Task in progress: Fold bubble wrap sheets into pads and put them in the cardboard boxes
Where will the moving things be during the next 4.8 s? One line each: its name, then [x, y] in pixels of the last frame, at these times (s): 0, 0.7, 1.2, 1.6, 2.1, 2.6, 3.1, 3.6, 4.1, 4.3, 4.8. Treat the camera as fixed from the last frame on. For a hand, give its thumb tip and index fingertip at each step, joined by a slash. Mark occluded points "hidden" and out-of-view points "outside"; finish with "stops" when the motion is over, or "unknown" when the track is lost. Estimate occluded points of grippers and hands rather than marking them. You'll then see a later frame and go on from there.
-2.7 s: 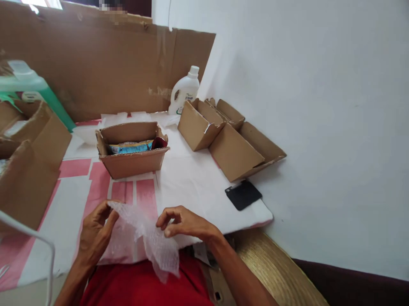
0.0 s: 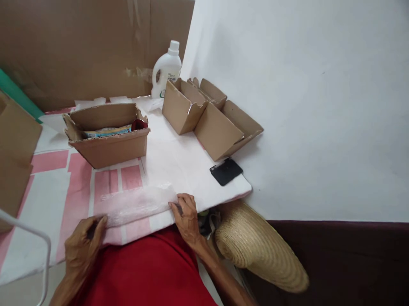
bubble wrap sheet: [135, 206] [137, 202] [140, 199] [140, 204] [140, 199] [150, 202] [162, 197] [161, 196] [161, 194] [162, 207] [162, 187]
left hand: [106, 222]/[103, 221] [120, 226]/[122, 211] [128, 235]/[136, 218] [130, 232]/[138, 215] [135, 230]/[137, 210] [131, 225]/[141, 221] [134, 225]/[137, 206] [150, 206]/[140, 211] [152, 210]/[149, 192] [149, 210]/[149, 198] [151, 196]/[152, 178]
right hand: [173, 203]/[172, 203] [172, 202]/[172, 204] [129, 232]/[132, 208] [157, 219]/[166, 193] [145, 217]/[146, 221] [149, 221]/[149, 218] [163, 218]/[158, 221] [170, 220]/[166, 218] [161, 219]/[161, 209] [171, 205]/[165, 205] [162, 175]/[161, 177]

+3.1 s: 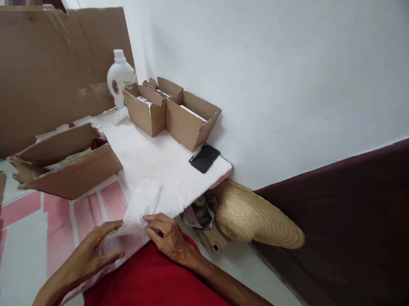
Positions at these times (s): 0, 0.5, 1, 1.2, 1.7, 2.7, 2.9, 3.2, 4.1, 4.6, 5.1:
bubble wrap sheet: [141, 208] [139, 208] [139, 206] [140, 219] [137, 199] [93, 189] outside [16, 159] [8, 181] stops
cardboard box with colorful packets: [69, 163] [69, 163] [69, 163] [69, 163] [69, 163] [69, 163] [67, 169] [66, 168] [83, 167] [81, 180] [79, 179]
left hand: [121, 246]/[122, 225] [133, 220]/[127, 229] [136, 224]/[129, 207] [133, 225]/[130, 213] [133, 210]/[128, 193] [103, 201]/[94, 182] [64, 190]/[46, 172] [65, 202]/[62, 189] [64, 194]/[55, 184] [75, 217]/[58, 204] [79, 220]/[45, 214]
right hand: [149, 228]/[145, 232] [157, 228]/[152, 227] [148, 229]/[146, 220] [152, 212]/[149, 214] [141, 185]/[142, 187] [134, 182]/[130, 185] [83, 142]/[80, 144] [72, 163]/[73, 166] [114, 155]/[104, 159] [113, 166]/[111, 162] [111, 160]/[109, 156]

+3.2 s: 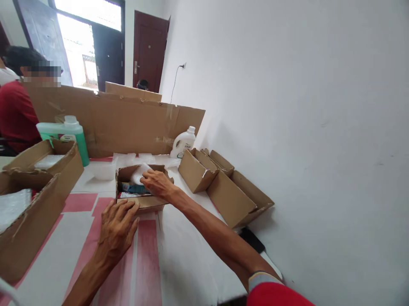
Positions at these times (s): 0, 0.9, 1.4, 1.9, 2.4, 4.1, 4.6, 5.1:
bubble wrap sheet: [139, 174] [89, 168] stops
cardboard box with colorful packets: [143, 189] [146, 192] [148, 204] [147, 202] [95, 185] hidden [86, 174] [88, 173]
curled piece of bubble wrap: [102, 171] [102, 171] [102, 171] [102, 171] hidden [123, 159] stops
left hand: [135, 218]/[140, 206] [128, 208]/[122, 194] [137, 236]/[122, 214] [135, 241]/[113, 218] [110, 217]/[74, 212] unknown
right hand: [145, 186]/[142, 188] [180, 197]/[163, 194] [182, 208]/[173, 201] [179, 201]/[170, 194] [126, 163]/[115, 163] [127, 165]/[126, 158] [106, 172]/[107, 166] [191, 163]/[194, 157]

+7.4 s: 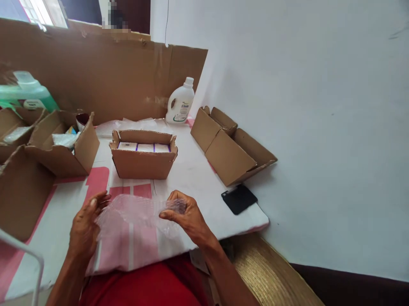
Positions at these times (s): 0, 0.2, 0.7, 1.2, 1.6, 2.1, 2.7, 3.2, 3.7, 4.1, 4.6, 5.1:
bubble wrap sheet: [135, 217] [142, 206] [147, 213] [151, 230] [154, 219] [153, 229] [144, 244] [143, 225] [141, 223] [141, 223] [147, 224] [153, 223]
left hand: [100, 199]/[106, 194] [110, 218]/[95, 196] [139, 231]/[146, 230] [148, 256]/[151, 238] [136, 231]/[137, 210] [140, 241]/[133, 211] [109, 269]/[121, 244] [115, 243]/[112, 246] [118, 233]/[110, 242] [124, 239]/[126, 226] [138, 253]/[146, 243] [137, 254]/[146, 244]
right hand: [159, 212]/[171, 212] [157, 219]/[173, 216] [169, 198]/[174, 205] [171, 192]/[171, 184] [114, 233]/[124, 200] [166, 229]/[171, 196] [180, 252]/[175, 231] [178, 232]/[177, 238] [173, 222]/[175, 227] [171, 221]/[175, 228] [178, 215]/[182, 222] [151, 248]/[149, 237]

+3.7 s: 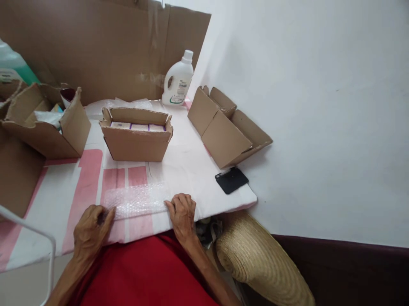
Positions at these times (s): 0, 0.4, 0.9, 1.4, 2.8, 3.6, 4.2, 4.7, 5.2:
bubble wrap sheet: [136, 201] [136, 200] [141, 202] [148, 200] [159, 196] [156, 202] [162, 198] [166, 194] [163, 194]
left hand: [113, 211]/[106, 219] [120, 216]/[121, 205] [134, 228]/[141, 219] [133, 229]/[142, 220] [156, 202]/[164, 196] [140, 212]/[147, 201] [156, 201]/[155, 200] [160, 205]/[167, 190] [154, 203]/[165, 195]
right hand: [167, 201]/[170, 205] [166, 200]/[170, 206] [172, 195]/[177, 201] [146, 223]/[144, 214] [149, 226]/[146, 224] [162, 217]/[156, 212] [177, 210]/[173, 201] [176, 194]/[176, 187] [169, 205]/[165, 196]

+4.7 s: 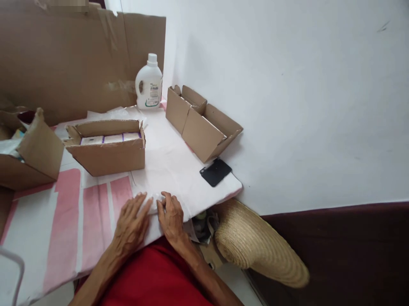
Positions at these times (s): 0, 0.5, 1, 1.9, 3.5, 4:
cardboard box with white and purple packs: [107, 148] [107, 148] [107, 148] [101, 140] outside outside
bubble wrap sheet: [154, 202] [150, 203] [102, 116] outside stops
left hand: [146, 216]/[151, 199] [140, 215]/[149, 204] [87, 122]/[98, 120] [64, 124]/[73, 123] unknown
right hand: [161, 201]/[161, 193] [156, 213]/[150, 205] [111, 119]/[109, 125] [117, 120]/[118, 123] [26, 182]/[32, 174] [36, 215]/[42, 198]

